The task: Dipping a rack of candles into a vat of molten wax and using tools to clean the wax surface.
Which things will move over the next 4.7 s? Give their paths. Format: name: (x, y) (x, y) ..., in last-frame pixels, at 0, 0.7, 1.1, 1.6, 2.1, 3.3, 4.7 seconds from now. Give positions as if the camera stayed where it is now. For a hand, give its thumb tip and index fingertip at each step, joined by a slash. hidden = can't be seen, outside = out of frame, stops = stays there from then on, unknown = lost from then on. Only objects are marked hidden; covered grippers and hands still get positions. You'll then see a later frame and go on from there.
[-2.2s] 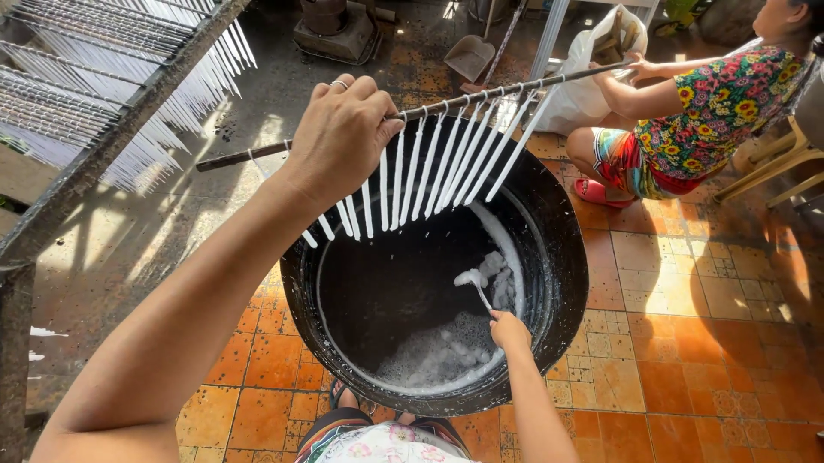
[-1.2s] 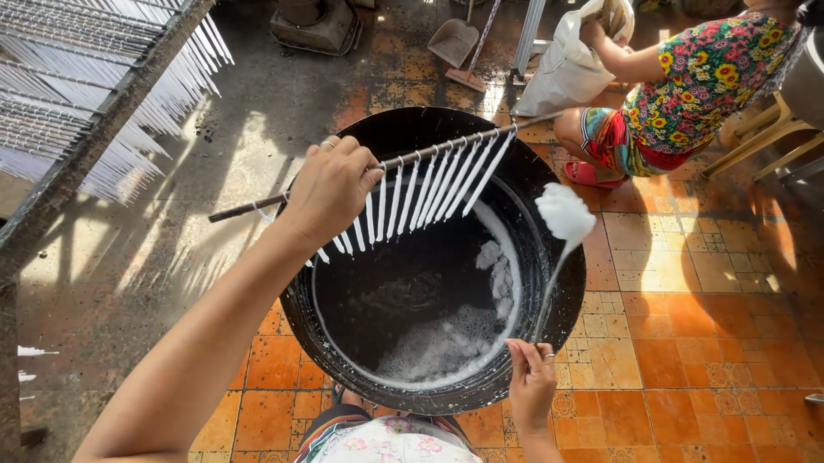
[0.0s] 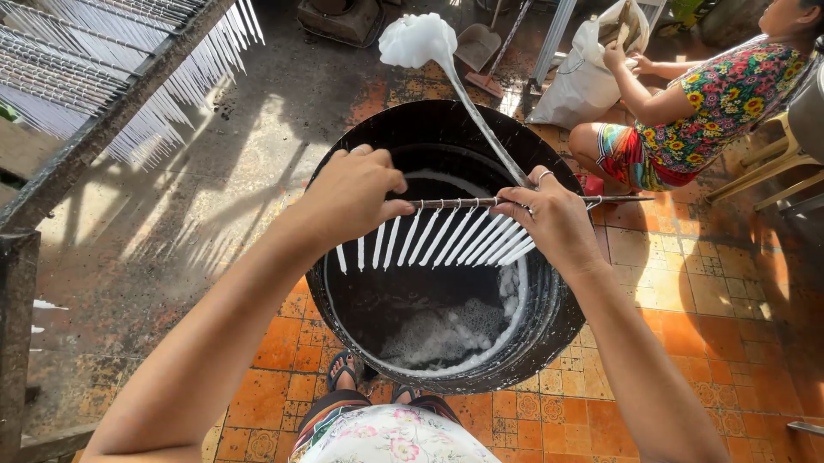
rod of hanging white candles: (451, 221) (447, 221) (457, 216) (442, 170) (435, 104) (443, 120) (426, 257)
wax-coated metal ladle: (457, 87) (455, 94) (454, 92) (665, 231) (419, 222) (439, 230) (500, 296)
left hand: (409, 207)/(401, 191) (414, 213)/(410, 194) (432, 209)/(427, 203) (420, 166)/(410, 168) (408, 106)/(400, 112) (418, 120)/(411, 124) (410, 269)/(409, 270)
right hand: (496, 203)/(500, 196) (495, 204)/(498, 198) (495, 203)/(492, 191) (612, 334)/(629, 298) (426, 245)/(420, 231) (448, 253)/(447, 247) (523, 330)/(518, 322)

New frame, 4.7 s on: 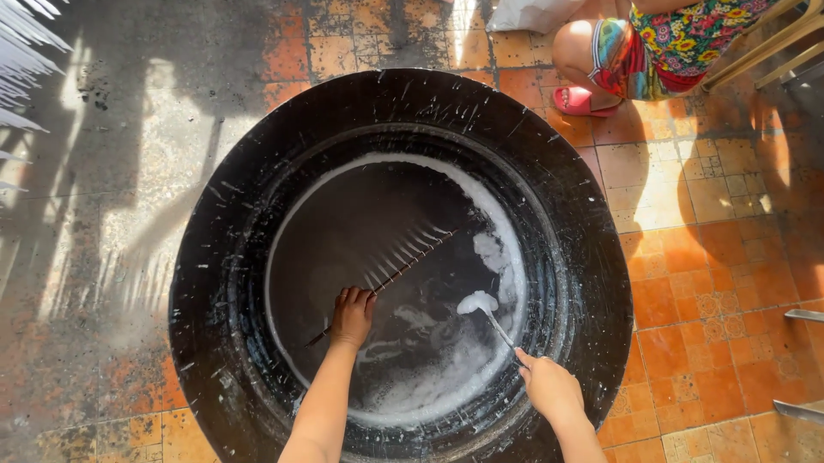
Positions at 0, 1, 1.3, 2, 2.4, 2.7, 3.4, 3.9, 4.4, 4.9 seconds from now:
rod of hanging white candles: (390, 275) (399, 315) (400, 360) (339, 372) (320, 319) (298, 236) (268, 186) (253, 193) (342, 205) (366, 217)
wax-coated metal ladle: (492, 320) (487, 329) (485, 321) (487, 297) (479, 320) (437, 243) (469, 277) (376, 233) (407, 339) (490, 355)
left hand: (372, 298)/(372, 296) (360, 322)/(354, 318) (347, 370)/(333, 362) (241, 376)/(231, 376) (236, 321)/(221, 318) (219, 251)/(207, 261) (191, 207)/(183, 221) (192, 205)/(178, 205) (292, 223)/(282, 224) (339, 242)/(332, 239)
right hand: (527, 369)/(519, 351) (515, 365)/(510, 349) (512, 353)/(507, 339) (511, 337)/(509, 322) (514, 374)/(505, 352) (468, 285)/(462, 269) (504, 296)/(505, 293) (382, 240)/(377, 227) (451, 361)/(435, 354) (523, 399)/(515, 387)

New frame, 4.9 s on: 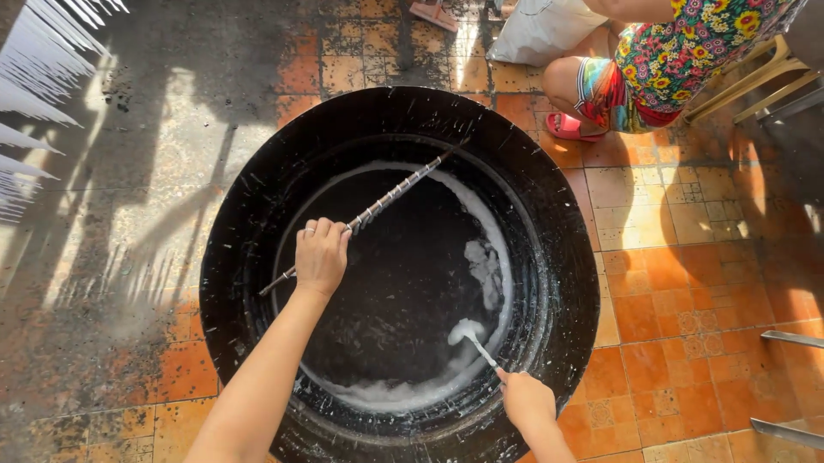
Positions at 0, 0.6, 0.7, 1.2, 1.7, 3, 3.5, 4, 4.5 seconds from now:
rod of hanging white candles: (373, 212) (381, 275) (380, 278) (380, 259) (393, 289) (371, 295) (347, 242) (287, 210) (259, 225)
wax-coated metal ladle: (478, 345) (469, 331) (467, 332) (474, 331) (469, 338) (469, 319) (453, 320) (381, 217) (445, 309)
left hand: (348, 232)/(343, 230) (366, 294)/(366, 292) (367, 297)/(365, 293) (361, 275)/(356, 276) (365, 293)/(357, 294) (294, 290)/(268, 297) (281, 236)/(267, 251) (254, 208)/(238, 216) (237, 208)/(220, 216)
right hand: (506, 385)/(499, 375) (496, 381)/(493, 365) (495, 382)/(491, 366) (501, 373)/(494, 361) (498, 375)/(491, 361) (491, 365)/(486, 348) (483, 376)/(476, 353) (397, 249)/(391, 237) (482, 335)/(475, 329)

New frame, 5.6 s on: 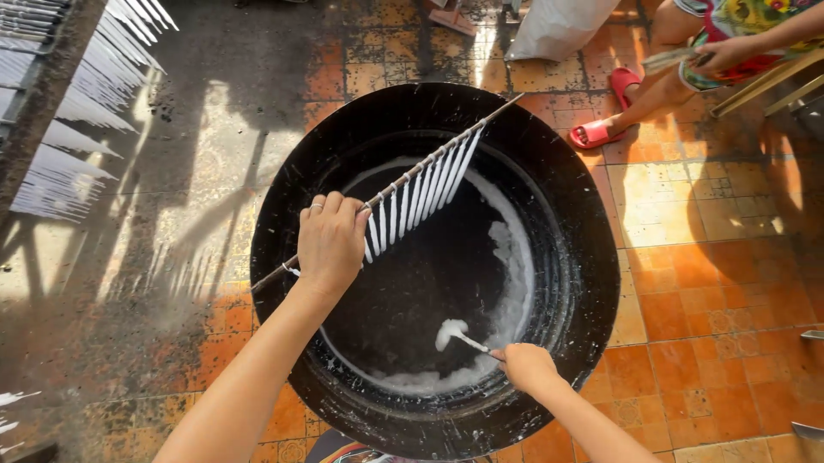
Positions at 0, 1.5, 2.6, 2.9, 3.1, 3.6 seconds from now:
rod of hanging white candles: (393, 203) (416, 262) (431, 262) (452, 257) (452, 239) (451, 176)
wax-coated metal ladle: (463, 338) (481, 338) (491, 335) (488, 332) stops
left hand: (370, 211)/(357, 215) (402, 282)/(400, 281) (404, 259)/(398, 262) (418, 249)/(405, 249) (422, 220)/(398, 216) (409, 110)/(362, 137)
right hand: (503, 367)/(500, 359) (514, 391)/(512, 368) (526, 376)/(518, 359) stops

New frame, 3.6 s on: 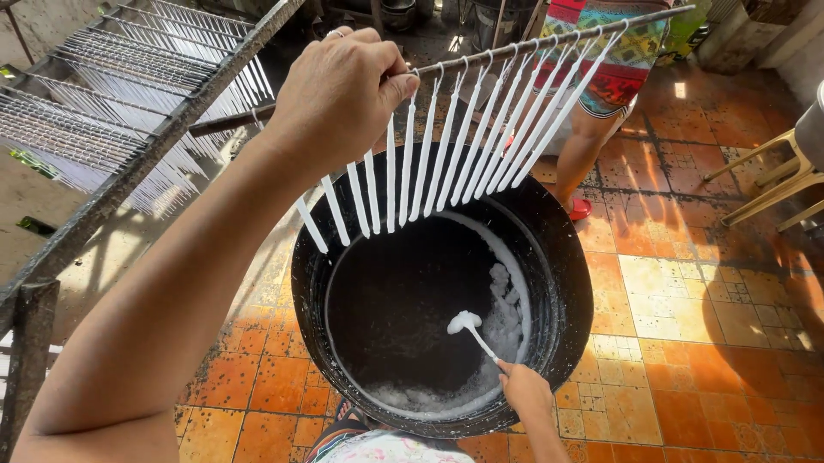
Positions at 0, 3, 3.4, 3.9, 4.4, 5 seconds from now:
rod of hanging white candles: (431, 116) hidden (416, 232) (421, 280) (424, 268) (427, 211)

